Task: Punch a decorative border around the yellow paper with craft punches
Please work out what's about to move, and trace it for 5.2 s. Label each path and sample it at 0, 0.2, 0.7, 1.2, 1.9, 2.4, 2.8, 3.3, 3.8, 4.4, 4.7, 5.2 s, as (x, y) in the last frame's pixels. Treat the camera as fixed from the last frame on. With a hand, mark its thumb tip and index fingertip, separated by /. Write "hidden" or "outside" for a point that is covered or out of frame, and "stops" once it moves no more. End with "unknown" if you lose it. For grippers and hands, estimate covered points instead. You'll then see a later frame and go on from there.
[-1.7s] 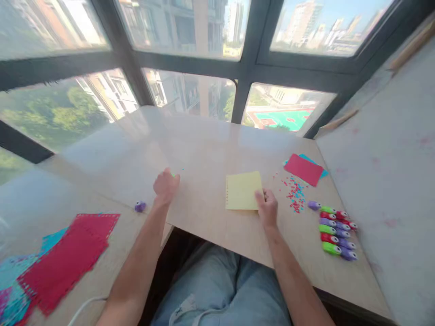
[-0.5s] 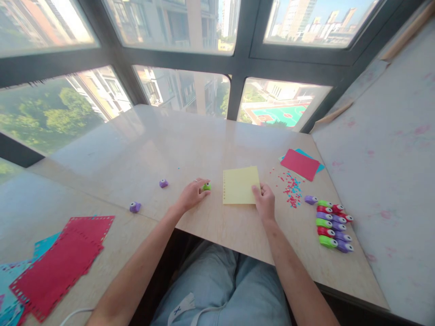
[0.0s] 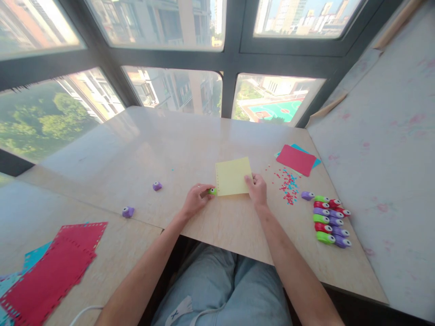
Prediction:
left hand: (212, 195)/(215, 188) (213, 195)/(215, 188) (214, 196)/(215, 188) (216, 196)/(217, 189) (218, 195)/(216, 187) (216, 195)/(216, 189) (214, 195)/(216, 190) (215, 195)/(216, 190) (216, 195)/(216, 190) (215, 189)/(208, 197) (219, 187)/(209, 193) (221, 188)/(213, 191)

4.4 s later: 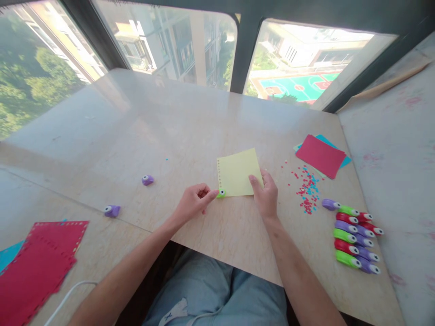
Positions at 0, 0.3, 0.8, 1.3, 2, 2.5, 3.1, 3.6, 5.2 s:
yellow paper sheet: (239, 173) (240, 174) (240, 174) (240, 175) (241, 173) (242, 174) (246, 181) (234, 195) (233, 203)
green craft punch: (221, 194) (221, 194) (221, 195) (221, 196) (217, 195) (213, 194) (194, 187) (188, 187) (327, 232)
left hand: (218, 191)/(208, 200) (223, 189)/(211, 194) (225, 190)/(215, 193) (226, 190)/(216, 192) (223, 190)/(212, 190) (214, 186)/(206, 191) (198, 189)/(196, 187) (193, 187)/(193, 189) (329, 241)/(318, 232)
right hand: (253, 176)/(255, 169) (252, 176)/(255, 168) (253, 177)/(256, 169) (253, 177)/(256, 169) (255, 177)/(258, 168) (257, 178)/(260, 170) (261, 187)/(264, 179) (251, 199)/(251, 189) (254, 198)/(253, 187)

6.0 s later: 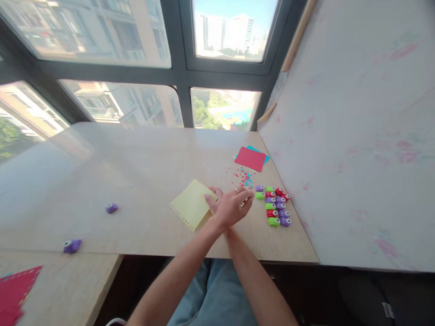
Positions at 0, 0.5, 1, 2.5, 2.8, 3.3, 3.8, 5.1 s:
yellow paper sheet: (192, 204) (191, 208) (187, 213) (189, 216) (191, 215) stops
purple craft punch: (111, 208) (115, 208) (118, 209) (164, 203) (163, 202) stops
left hand: (250, 197)/(253, 198) (126, 211)/(123, 204) (121, 210)/(121, 205) (165, 205)/(167, 200) stops
right hand: (210, 193)/(208, 190) (204, 198)/(206, 191) (199, 202)/(202, 190) (201, 199)/(201, 200) stops

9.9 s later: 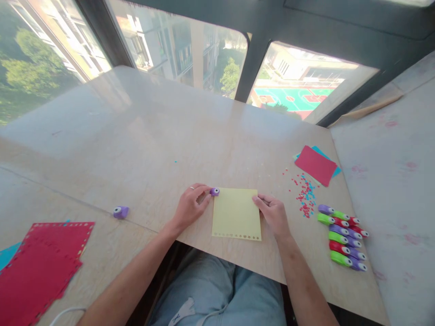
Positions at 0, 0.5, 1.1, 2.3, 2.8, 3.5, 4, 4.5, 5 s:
left hand: (210, 195)/(213, 192) (209, 196)/(214, 189) (210, 196)/(214, 188) (220, 189)/(209, 201) (220, 189)/(212, 202) (220, 190)/(213, 198) (220, 190)/(214, 196) (214, 186)/(206, 191) (214, 191)/(206, 179)
right hand: (253, 197)/(250, 196) (252, 196)/(250, 196) (253, 198)/(251, 196) (252, 198)/(249, 195) (252, 198)/(249, 195) (252, 198)/(249, 195) (253, 198)/(249, 195) (256, 198)/(251, 195) (262, 200)/(256, 197)

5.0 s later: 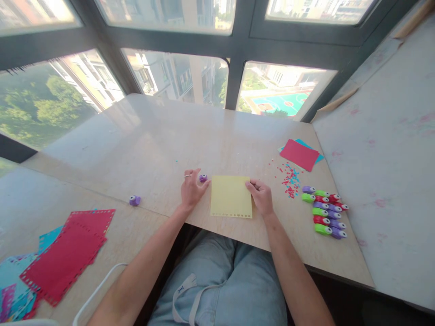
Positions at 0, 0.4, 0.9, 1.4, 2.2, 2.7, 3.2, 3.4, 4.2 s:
yellow paper sheet: (230, 197) (230, 198) (214, 199) (256, 190) (222, 179) (272, 173) (296, 192) (291, 213) (263, 232)
purple craft punch: (203, 178) (188, 173) (187, 173) (187, 174) (182, 176) (183, 176) (197, 180) (220, 185) (308, 206)
left hand: (208, 180)/(201, 172) (193, 171)/(193, 173) (192, 170)/(191, 175) (192, 171)/(191, 176) (188, 171)/(188, 176) (189, 171)/(189, 176) (205, 178)/(202, 179) (226, 187)/(223, 184) (305, 210)/(308, 209)
right hand: (247, 183)/(244, 183) (245, 185)/(243, 185) (229, 184)/(227, 185) (274, 181)/(273, 181) (229, 159)/(229, 159) (287, 159)/(287, 161) (321, 180)/(317, 180) (311, 209)/(305, 208) (282, 218)/(277, 222)

